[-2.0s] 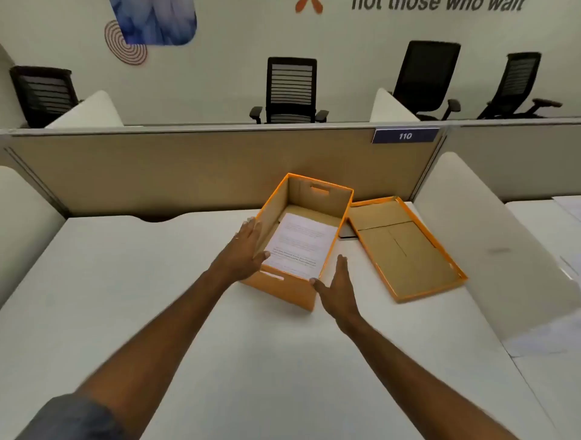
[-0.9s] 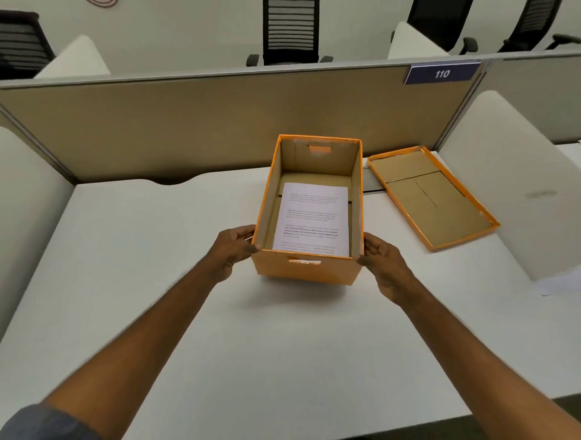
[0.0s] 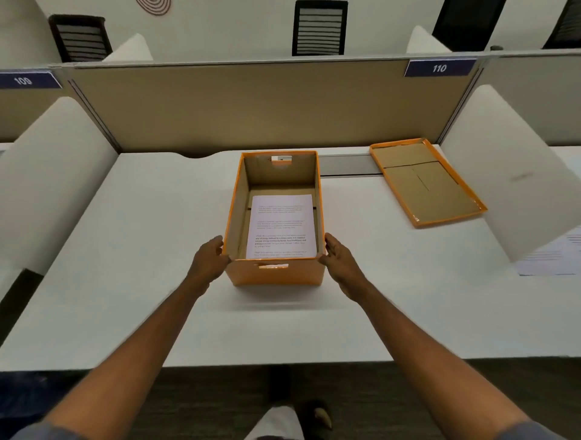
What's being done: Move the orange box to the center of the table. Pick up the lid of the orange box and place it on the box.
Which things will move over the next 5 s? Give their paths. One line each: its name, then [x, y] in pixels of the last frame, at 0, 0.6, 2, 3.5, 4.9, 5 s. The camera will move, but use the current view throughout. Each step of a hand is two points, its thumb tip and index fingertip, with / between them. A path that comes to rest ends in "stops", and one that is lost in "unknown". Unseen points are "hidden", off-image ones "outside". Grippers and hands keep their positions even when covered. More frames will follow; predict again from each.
orange cardboard box: [277, 221] [259, 231] stops
orange box lid: [426, 181] [426, 181] [422, 179] [413, 170] [338, 123] [311, 145]
left hand: [235, 258]/[234, 245] [359, 224]/[346, 200] [420, 209]/[406, 199] [357, 219]/[362, 200] [314, 158]/[283, 139] [298, 173]/[261, 158]
right hand: [317, 258]/[317, 236] [395, 230]/[415, 213] [461, 212]/[473, 197] [479, 219]/[472, 199] [349, 185]/[335, 195] [334, 193]/[324, 197]

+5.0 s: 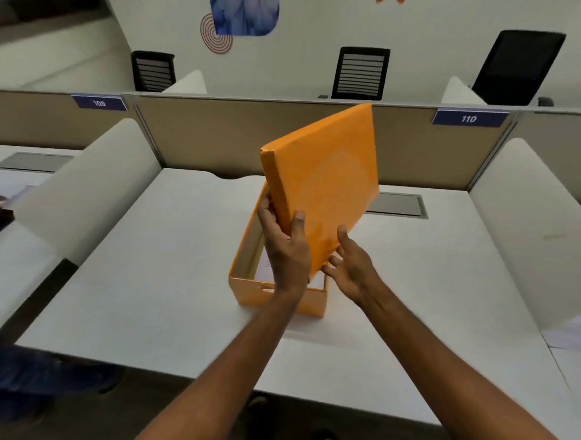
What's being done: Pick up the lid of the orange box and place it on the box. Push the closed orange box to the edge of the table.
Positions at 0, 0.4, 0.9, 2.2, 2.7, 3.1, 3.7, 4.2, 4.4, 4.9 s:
orange cardboard box: [261, 261] [261, 261] [261, 261] [261, 261] [261, 261] [261, 261] [261, 261] [289, 317] [290, 317] [282, 309]
orange box lid: [322, 181] [285, 215] [279, 222] [291, 236] [290, 243] [288, 225] [286, 227] [282, 233] [283, 233] [268, 226]
left hand: [299, 207]/[269, 190] [262, 250]/[221, 243] [233, 268]/[225, 260] [269, 186]/[263, 179] [273, 176]/[271, 176] [274, 200]/[271, 186] [273, 243]/[271, 223] [238, 266]/[238, 245] [240, 270]/[234, 248] [221, 264]/[223, 251]
right hand: [337, 229]/[330, 231] [321, 239]/[332, 227] [318, 242]/[326, 230] [332, 179]/[339, 181] [334, 181]/[338, 188] [311, 208]/[328, 195] [299, 246]/[320, 225] [316, 281]/[322, 266] [312, 284]/[322, 271] [298, 274]/[305, 260]

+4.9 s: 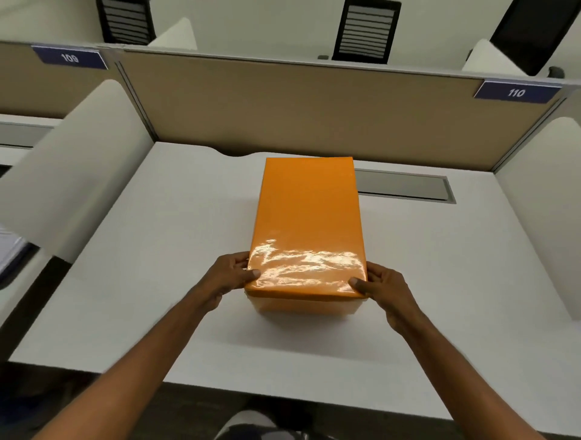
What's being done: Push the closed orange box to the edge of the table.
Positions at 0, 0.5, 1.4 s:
orange cardboard box: [307, 304] [179, 232] [126, 192]
orange box lid: [309, 224] [182, 157] [137, 137]
left hand: [257, 270]/[254, 252] [127, 206]/[128, 193] [90, 170]/[92, 163]
right hand: [348, 280]/[351, 261] [222, 207]/[231, 192] [156, 174]/[165, 168]

